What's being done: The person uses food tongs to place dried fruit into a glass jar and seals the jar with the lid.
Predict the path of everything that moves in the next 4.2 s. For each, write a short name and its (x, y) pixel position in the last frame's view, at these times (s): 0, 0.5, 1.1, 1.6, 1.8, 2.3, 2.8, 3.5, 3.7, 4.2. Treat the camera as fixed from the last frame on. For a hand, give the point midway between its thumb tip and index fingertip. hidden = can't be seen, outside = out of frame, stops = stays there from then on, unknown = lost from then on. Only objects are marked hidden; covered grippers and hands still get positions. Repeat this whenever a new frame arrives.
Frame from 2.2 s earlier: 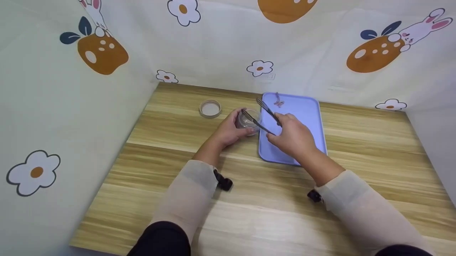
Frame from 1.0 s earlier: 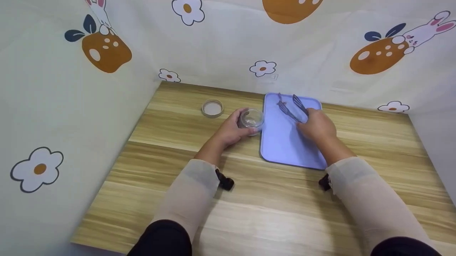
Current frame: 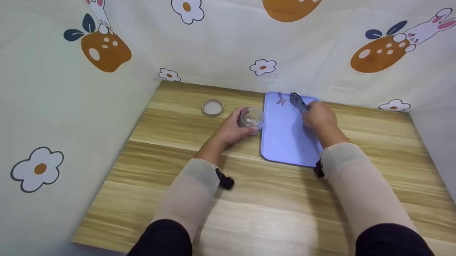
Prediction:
metal slotted tongs: (304, 108) (304, 108) (301, 107) (288, 110) (281, 113) (272, 122) (272, 125) (282, 123) (288, 121) (299, 116)
right hand: (305, 116) (305, 115) (301, 114) (286, 115) (280, 118) (270, 128) (270, 129) (281, 126) (286, 125) (297, 121)

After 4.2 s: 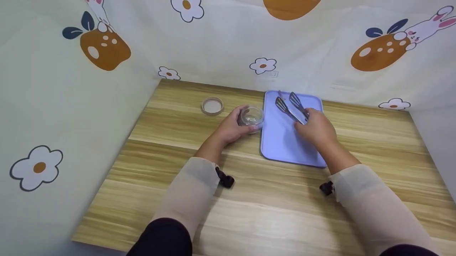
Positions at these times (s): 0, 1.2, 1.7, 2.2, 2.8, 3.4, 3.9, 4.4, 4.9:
metal slotted tongs: (299, 114) (302, 106) (302, 105) (303, 104) (292, 108) (276, 119) (272, 121) (276, 119) (289, 116)
right hand: (297, 119) (305, 112) (304, 114) (304, 112) (290, 115) (273, 125) (269, 126) (273, 123) (287, 120)

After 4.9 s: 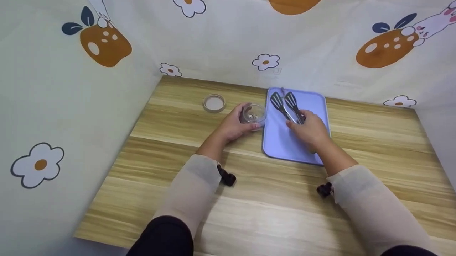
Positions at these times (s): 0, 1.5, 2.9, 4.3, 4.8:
metal slotted tongs: (292, 114) (297, 101) (295, 104) (275, 119) (276, 119)
right hand: (290, 118) (297, 108) (293, 110) (273, 124) (273, 124)

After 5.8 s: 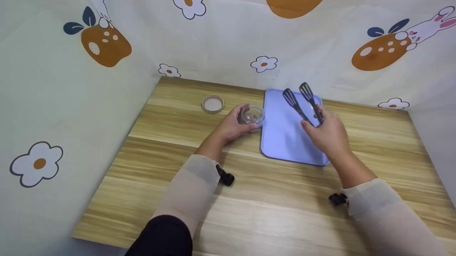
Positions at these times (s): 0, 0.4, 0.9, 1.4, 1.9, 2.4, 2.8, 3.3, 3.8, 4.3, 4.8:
metal slotted tongs: (309, 112) (336, 113) (364, 116) (375, 120) (373, 122) (372, 119) (376, 132) stops
right hand: (306, 115) (331, 114) (361, 118) (371, 127) (369, 130) (363, 119) (334, 111) (299, 115) (272, 117) (257, 112) (251, 113)

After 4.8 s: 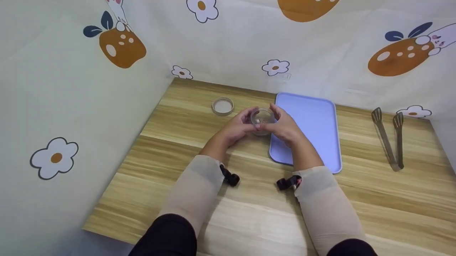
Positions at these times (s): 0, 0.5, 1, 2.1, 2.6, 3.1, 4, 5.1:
clear glass jar: (262, 121) (262, 120) (261, 120) (262, 121) (261, 120) (262, 119) (268, 103) (269, 101)
round beige jar lid: (222, 107) (222, 107) (222, 107) (223, 105) (224, 106) (226, 104) (239, 89) (243, 88)
left hand: (257, 119) (255, 119) (249, 112) (217, 101) (220, 105) (221, 103) (232, 89) (241, 83)
right hand: (261, 116) (260, 120) (259, 122) (258, 122) (259, 122) (258, 119) (265, 102) (264, 101)

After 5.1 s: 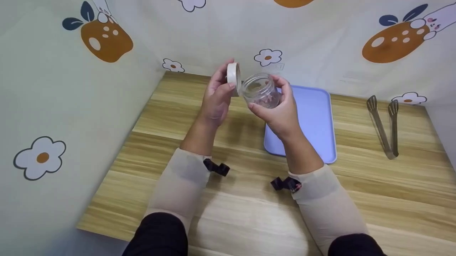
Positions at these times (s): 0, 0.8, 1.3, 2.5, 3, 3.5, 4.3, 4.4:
round beige jar lid: (234, 79) (247, 88) (249, 90) stops
left hand: (231, 74) (249, 84) (251, 85) (252, 85) (249, 90) (252, 86) stops
right hand: (256, 92) (250, 98) stops

